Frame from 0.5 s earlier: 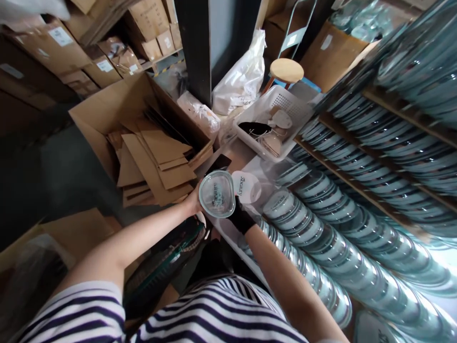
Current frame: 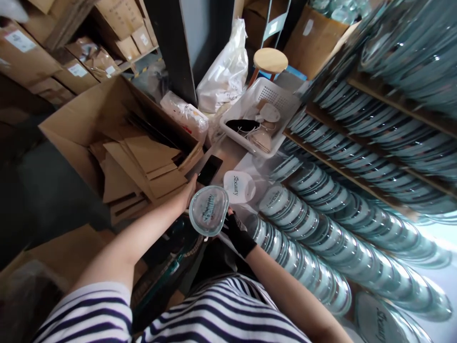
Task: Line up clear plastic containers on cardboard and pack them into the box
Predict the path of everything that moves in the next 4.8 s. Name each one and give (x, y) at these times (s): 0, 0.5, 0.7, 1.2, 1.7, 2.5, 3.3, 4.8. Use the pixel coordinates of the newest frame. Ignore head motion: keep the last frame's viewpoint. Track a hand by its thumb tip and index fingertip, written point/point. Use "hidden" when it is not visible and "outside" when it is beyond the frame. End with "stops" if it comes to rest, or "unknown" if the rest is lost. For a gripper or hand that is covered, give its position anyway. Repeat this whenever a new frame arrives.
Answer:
clear container with white label: hidden hidden (347, 303) (338, 298) (370, 319) outside hidden hidden
clear container with white label: hidden hidden hidden (314, 282) (314, 282) (321, 290) (361, 327) hidden
row of nested clear containers: (389, 324) (389, 324) (389, 324) (389, 324) (389, 324) (389, 324) outside (372, 331)
right hand: (231, 214)/(224, 207) (284, 255)/(273, 243) (340, 293)/(344, 284) (360, 312)/(336, 289) (359, 331)/(379, 320) (331, 315)/(348, 299) (351, 330)/(367, 318) outside

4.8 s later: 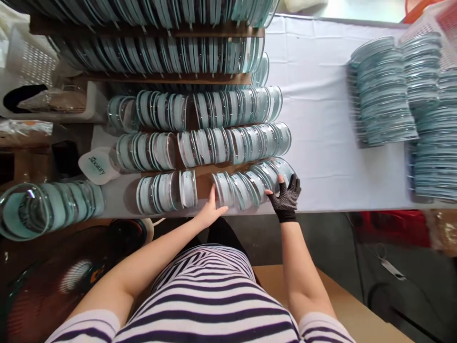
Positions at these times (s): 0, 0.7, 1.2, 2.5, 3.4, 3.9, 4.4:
row of nested clear containers: (253, 185) (246, 180) stops
clear container with Beauty label: hidden (184, 186) hidden (201, 182) hidden hidden hidden
small bunch of clear containers: (150, 192) (150, 192) (150, 192) (161, 185) (160, 192) (78, 199) outside
left hand: (228, 207)/(213, 183) (162, 193)/(161, 180) (159, 197)/(162, 182) (145, 184)/(145, 177) (148, 189)/(142, 179) (61, 203)/(83, 186) outside
right hand: (264, 190)/(278, 176) (184, 196)/(192, 178) unknown

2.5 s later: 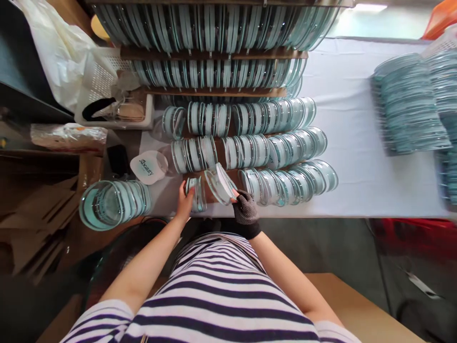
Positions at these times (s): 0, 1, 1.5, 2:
small bunch of clear containers: (211, 188) (210, 193) (165, 196) (60, 215)
left hand: (192, 186)/(188, 180) (195, 191)/(187, 182) (145, 200)/(154, 187) (35, 200)/(53, 198)
right hand: (232, 198)/(229, 191) (222, 201)/(222, 199) (184, 191)/(181, 186) (65, 225)/(87, 208)

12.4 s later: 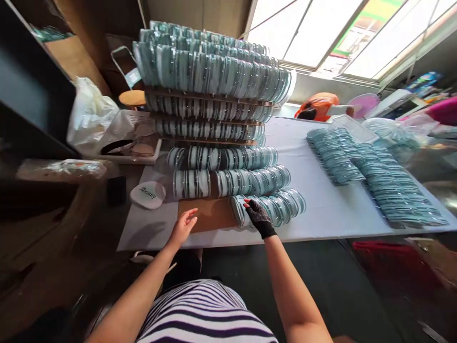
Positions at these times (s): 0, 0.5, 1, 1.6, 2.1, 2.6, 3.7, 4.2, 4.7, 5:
row of nested clear containers: (270, 208) (265, 205) (254, 212) stops
clear container with printed label: (284, 176) (284, 176) (284, 176) (284, 176) (283, 180) (280, 181) (314, 194) stops
left hand: (195, 217)/(197, 210) (236, 216)/(225, 199) (224, 214)/(212, 210) (266, 192)/(264, 177) (260, 192)/(259, 179) stops
right hand: (245, 204)/(242, 201) (299, 199)/(312, 196) (284, 212)/(278, 209) (283, 181)/(279, 176) (289, 184)/(280, 183) (286, 184)/(284, 183) (292, 195)/(296, 190) (281, 177)/(271, 178) (267, 182)/(273, 173) (266, 183)/(270, 175)

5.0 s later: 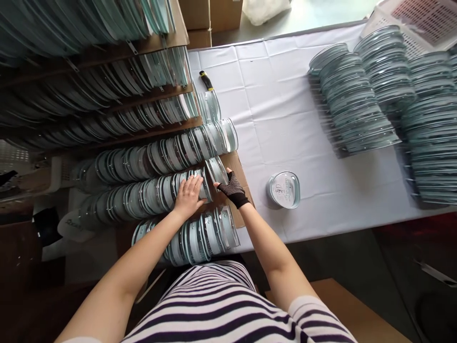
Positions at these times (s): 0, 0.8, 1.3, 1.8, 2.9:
clear container with Beauty label: (217, 173) (250, 206) (245, 218) stops
clear container with white label: hidden (205, 184) (205, 184) (204, 183) (238, 168)
left hand: (204, 197)/(201, 179) (204, 197)/(200, 178) (198, 195)/(188, 174) (192, 197)/(187, 179) (183, 207)/(195, 183)
right hand: (214, 183)/(227, 166) (255, 218)/(270, 206) (248, 224)/(259, 209) (208, 180)/(206, 174) (236, 178)/(247, 164)

